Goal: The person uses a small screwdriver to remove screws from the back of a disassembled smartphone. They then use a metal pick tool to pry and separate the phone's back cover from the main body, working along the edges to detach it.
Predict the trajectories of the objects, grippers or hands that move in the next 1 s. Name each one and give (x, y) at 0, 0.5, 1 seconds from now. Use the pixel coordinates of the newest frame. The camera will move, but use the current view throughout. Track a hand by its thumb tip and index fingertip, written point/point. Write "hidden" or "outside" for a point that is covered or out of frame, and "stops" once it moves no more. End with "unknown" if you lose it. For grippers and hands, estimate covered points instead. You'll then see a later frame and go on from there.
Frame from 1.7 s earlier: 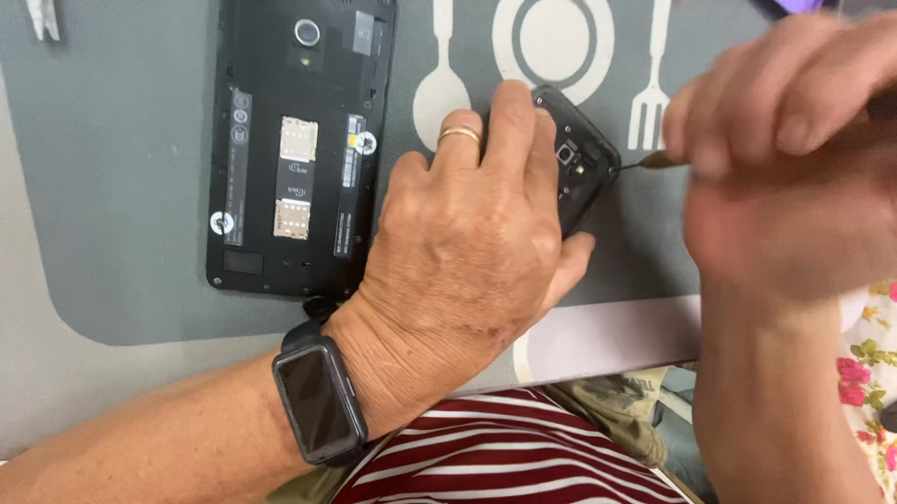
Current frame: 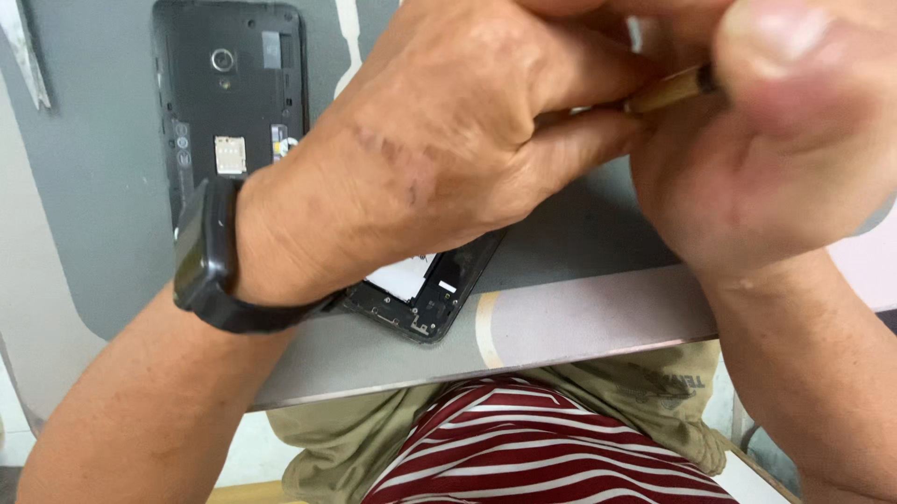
small screwdriver with brass-colored neck: (670, 90) (648, 85) hidden
left hand: (656, 118)/(691, 98) (617, 123)/(577, 142) (225, 70)/(223, 83)
right hand: (766, 27)/(738, 32) (734, 20)/outside (810, 235)/(714, 175)

